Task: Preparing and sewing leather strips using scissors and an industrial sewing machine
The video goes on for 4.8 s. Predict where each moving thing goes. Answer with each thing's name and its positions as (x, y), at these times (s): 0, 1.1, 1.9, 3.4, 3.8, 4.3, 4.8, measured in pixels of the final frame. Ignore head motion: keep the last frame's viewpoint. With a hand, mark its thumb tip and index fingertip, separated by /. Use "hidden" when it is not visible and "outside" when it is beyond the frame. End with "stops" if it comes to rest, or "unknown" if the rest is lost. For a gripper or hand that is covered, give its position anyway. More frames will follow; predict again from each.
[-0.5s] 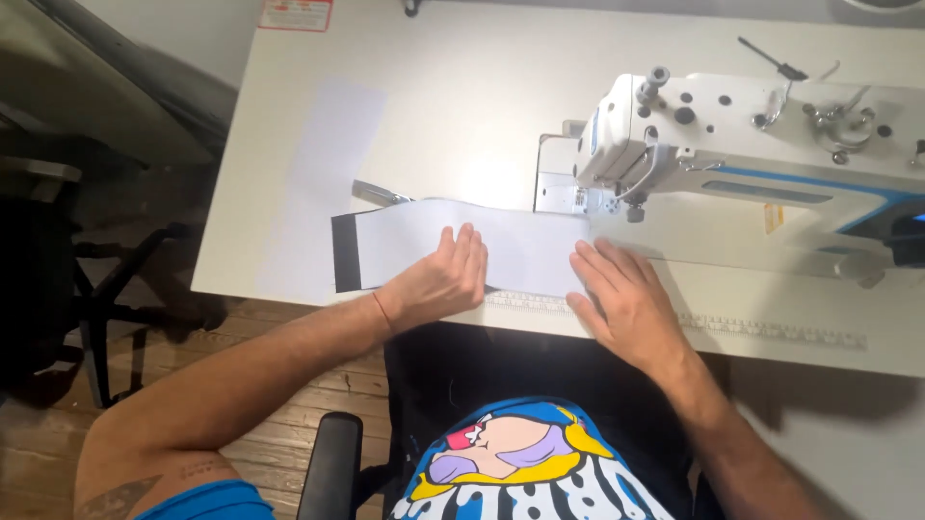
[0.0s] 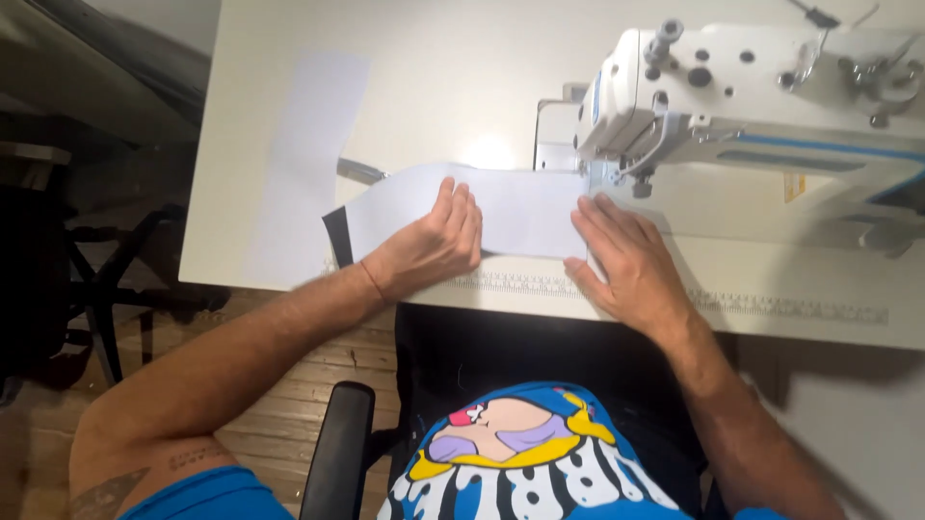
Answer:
white and black layered leather strip: (460, 212) (461, 199) (465, 206) (465, 203) (466, 201) (466, 204) (468, 191)
left hand: (469, 229)/(469, 209) (498, 236)/(503, 198) (572, 239)/(574, 189) (569, 236)/(572, 187) (569, 240)/(572, 191) (569, 236)/(571, 187) (569, 226)/(572, 176)
right hand: (566, 263)/(571, 216) (565, 261)/(573, 209) (844, 246)/(879, 231) (822, 266)/(836, 249) (825, 267)/(842, 249) (825, 273)/(872, 251) (824, 271)/(869, 249)

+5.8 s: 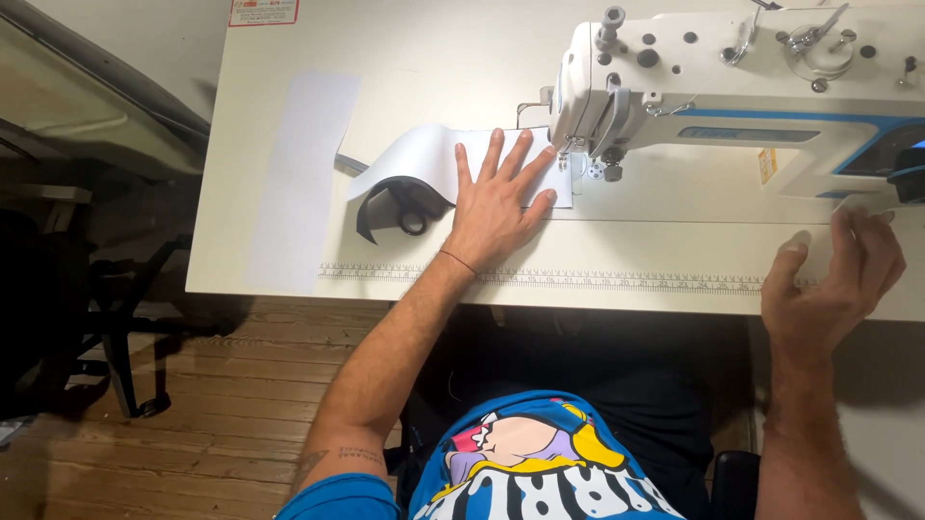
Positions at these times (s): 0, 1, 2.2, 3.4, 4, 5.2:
white and black layered leather strip: (460, 166) (453, 168) (454, 142) (455, 126) (455, 136) (435, 144)
left hand: (552, 191)/(553, 145) (551, 199)/(552, 153) (552, 168)/(550, 129) (554, 152)/(552, 113) (553, 163)/(551, 122) (545, 132)/(524, 94)
right hand: (810, 245)/(837, 214) (817, 246)/(832, 221) (815, 243)/(842, 212) (819, 247)/(820, 222) (817, 241)/(844, 212) (813, 242)/(844, 214)

